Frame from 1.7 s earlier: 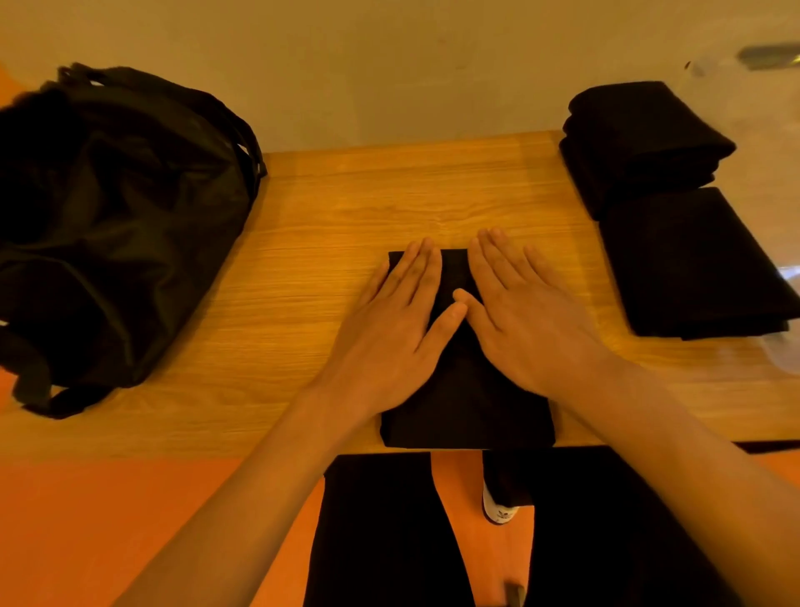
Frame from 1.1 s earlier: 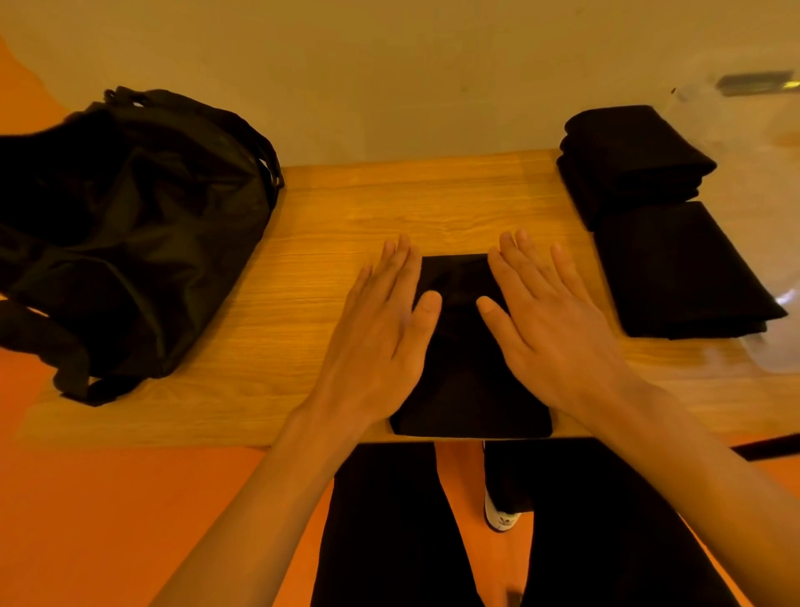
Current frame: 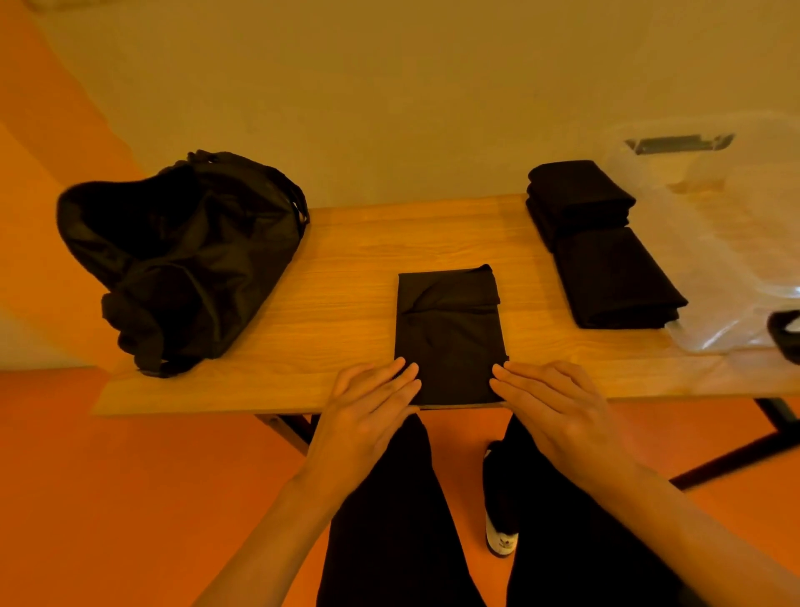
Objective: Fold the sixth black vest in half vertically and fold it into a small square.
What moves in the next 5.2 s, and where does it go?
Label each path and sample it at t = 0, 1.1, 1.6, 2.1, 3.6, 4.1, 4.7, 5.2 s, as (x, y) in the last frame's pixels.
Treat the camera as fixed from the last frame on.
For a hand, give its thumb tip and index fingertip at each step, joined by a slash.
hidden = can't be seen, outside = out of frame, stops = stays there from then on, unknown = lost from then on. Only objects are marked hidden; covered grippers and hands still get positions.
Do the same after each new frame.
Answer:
black vest: (450, 335) (453, 312) (453, 318) (455, 322) (448, 318) stops
left hand: (413, 405)/(419, 381) (413, 273)/(415, 282) (419, 282)/(413, 284) (459, 303)/(441, 269) (385, 283)/(387, 296) (413, 279)/(406, 287) (462, 304)/(451, 273) (389, 271)/(379, 255)
right hand: (509, 398)/(494, 380) (484, 273)/(477, 263) (487, 278)/(477, 269) (452, 292)/(452, 271) (468, 256)/(477, 257) (497, 281)/(499, 298) (457, 302)/(465, 274) (487, 294)/(508, 263)

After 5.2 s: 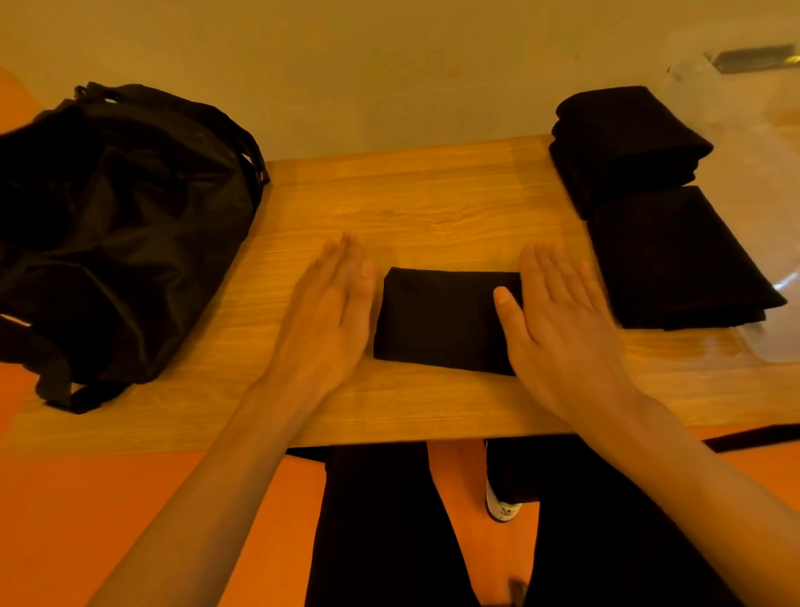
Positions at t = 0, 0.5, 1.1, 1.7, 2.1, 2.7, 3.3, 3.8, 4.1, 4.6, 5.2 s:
black vest: (452, 319) (451, 320) (461, 327) (449, 327) (452, 333) (557, 335) (741, 235) (728, 247) (725, 248) (736, 263) (753, 247)
left hand: (369, 263)/(357, 231) (408, 282)/(408, 266) (462, 277)/(456, 237) (431, 288)/(428, 260) (425, 302)/(426, 285) (493, 309)/(510, 272) (683, 172)/(690, 142) (695, 180)/(705, 137) (692, 179)/(689, 158) (725, 234)/(740, 207) (674, 257)/(626, 255)
right hand: (504, 290)/(530, 240) (504, 273)/(505, 267) (471, 287)/(481, 246) (469, 283)/(492, 257) (468, 333)/(488, 306) (578, 331)/(577, 310) (775, 278)/outside (758, 271)/(750, 310) (757, 271)/(750, 307) (765, 278)/(763, 311) (665, 270)/(697, 217)

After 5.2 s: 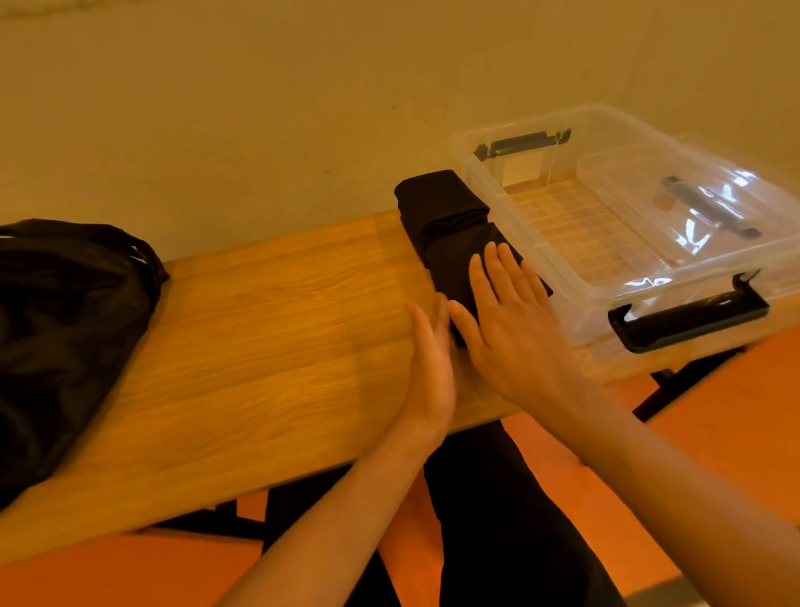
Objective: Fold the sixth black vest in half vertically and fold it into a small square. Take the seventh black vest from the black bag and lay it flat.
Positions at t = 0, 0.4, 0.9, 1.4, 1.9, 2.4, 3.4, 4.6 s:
black vest: hidden hidden hidden hidden hidden outside outside (120, 393)
left hand: (431, 293)/(447, 292) (411, 280)/(429, 263) (362, 261)/(383, 245) outside outside (3, 400)/outside unknown
right hand: (455, 300)/(480, 258) (443, 254)/(454, 220) (417, 262)/(440, 222) (112, 306)/(149, 263) outside outside unknown

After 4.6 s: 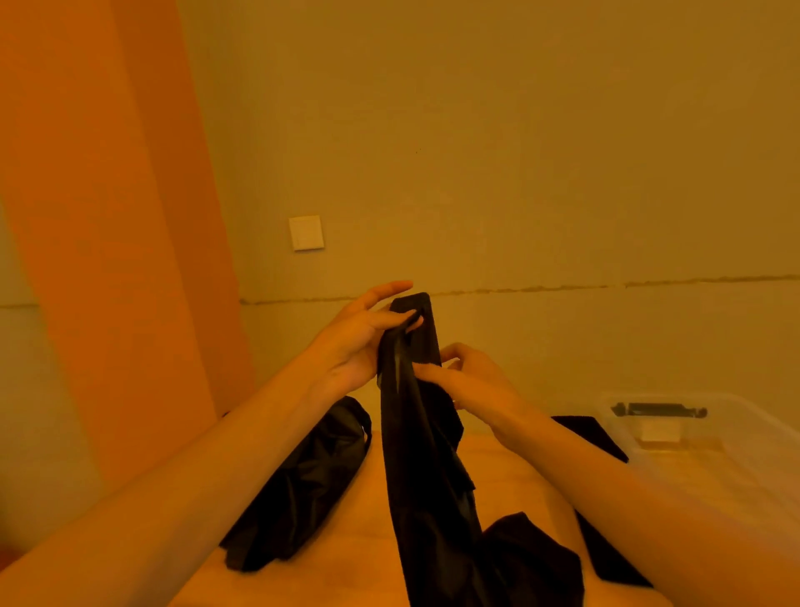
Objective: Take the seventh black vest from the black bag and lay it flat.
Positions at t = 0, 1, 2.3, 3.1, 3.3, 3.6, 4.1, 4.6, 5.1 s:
black vest: (435, 501) (457, 503) (431, 538) (458, 507) (464, 492) (457, 462) (436, 476) (419, 505) (408, 504)
left hand: (415, 311)/(416, 282) (347, 342)/(356, 323) (367, 344)/(371, 303) (346, 341)/(356, 324) (345, 326)/(353, 315) (330, 285)/(336, 271) (352, 267)/(354, 259) (371, 288)/(378, 275) (348, 310)/(354, 296)
right hand: (410, 356)/(425, 365) (517, 350)/(507, 364) (384, 464)/(399, 474) (531, 336)/(526, 340) (539, 323)/(535, 328) (536, 296)/(532, 297) (530, 311)/(521, 319) (410, 402)/(436, 421) (472, 425)/(492, 432)

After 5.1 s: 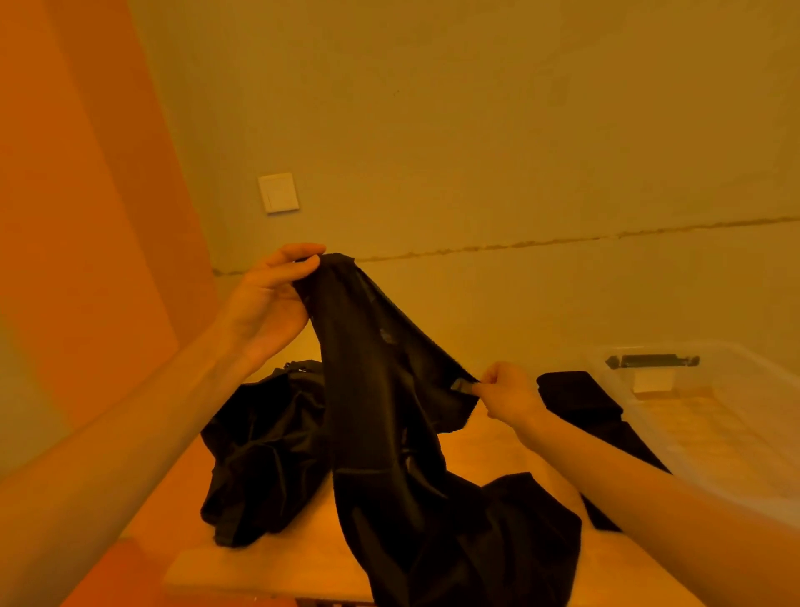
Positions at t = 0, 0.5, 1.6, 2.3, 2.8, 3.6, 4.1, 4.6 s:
black vest: (400, 469) (431, 474) (446, 417) (436, 350) (434, 305) (446, 358) (443, 366) (443, 411)
left hand: (321, 264)/(326, 247) (341, 291)/(340, 276) (324, 191)/(319, 173) (286, 128)/(277, 114) outside outside outside (174, 46)/(160, 32)
right hand: (465, 385)/(486, 390) (525, 371)/(506, 355) (516, 262)/(504, 276) (525, 116)/(521, 104) outside outside outside outside

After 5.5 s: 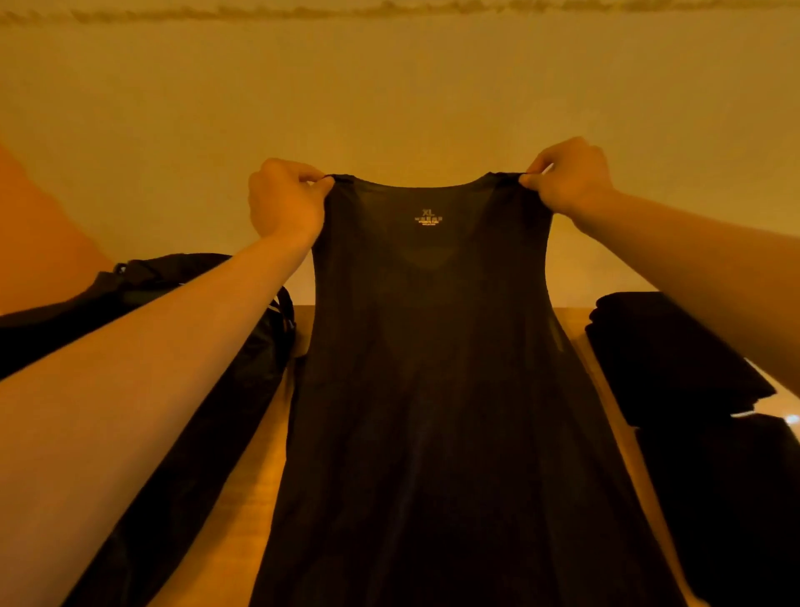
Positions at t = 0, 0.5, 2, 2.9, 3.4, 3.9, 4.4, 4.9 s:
black vest: (444, 426) (456, 475) outside outside outside (473, 274) (508, 584) outside
left hand: (326, 174)/(321, 175) (398, 334)/(375, 294) outside outside outside outside outside/(98, 537) outside
right hand: (524, 174)/(526, 182) (469, 340)/(468, 319) outside outside outside outside outside outside

